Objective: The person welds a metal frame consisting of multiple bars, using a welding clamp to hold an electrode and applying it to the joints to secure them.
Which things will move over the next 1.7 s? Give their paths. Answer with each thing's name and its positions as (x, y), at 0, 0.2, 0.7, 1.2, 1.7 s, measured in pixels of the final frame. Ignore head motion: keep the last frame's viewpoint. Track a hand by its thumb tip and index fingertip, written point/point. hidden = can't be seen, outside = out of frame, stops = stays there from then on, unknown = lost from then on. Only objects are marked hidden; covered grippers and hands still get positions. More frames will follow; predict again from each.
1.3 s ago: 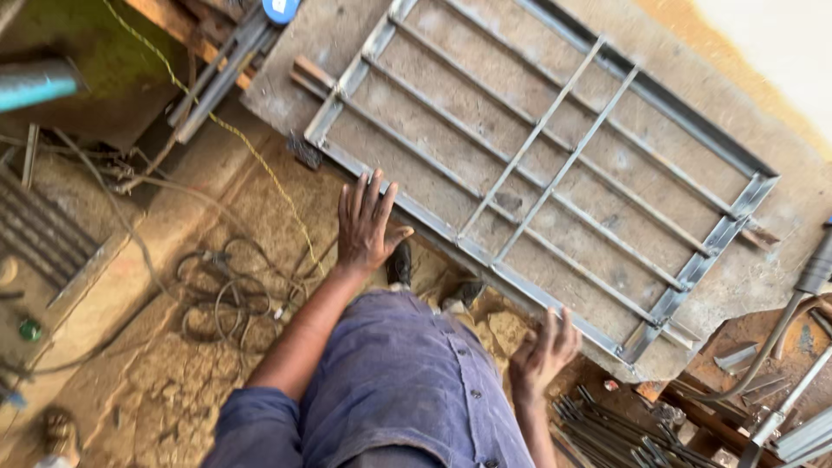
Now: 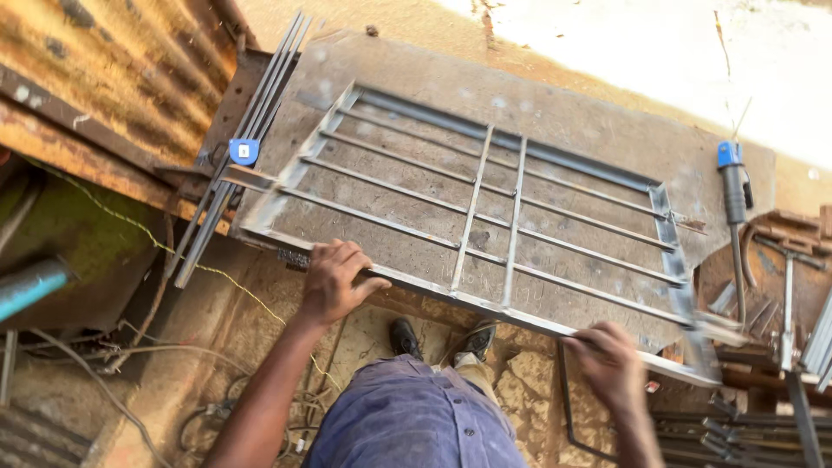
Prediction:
welded metal frame with bars: (489, 214) (487, 248) (491, 160) (517, 125) (510, 151)
left hand: (389, 287)/(369, 266) (379, 286)/(345, 246) (426, 126)/(380, 92) (415, 217)/(393, 204) (427, 240)/(405, 226)
right hand: (566, 339)/(570, 335) (654, 340)/(661, 340) (757, 179)/(750, 191) (695, 43)/(692, 25) (607, 75)/(608, 71)

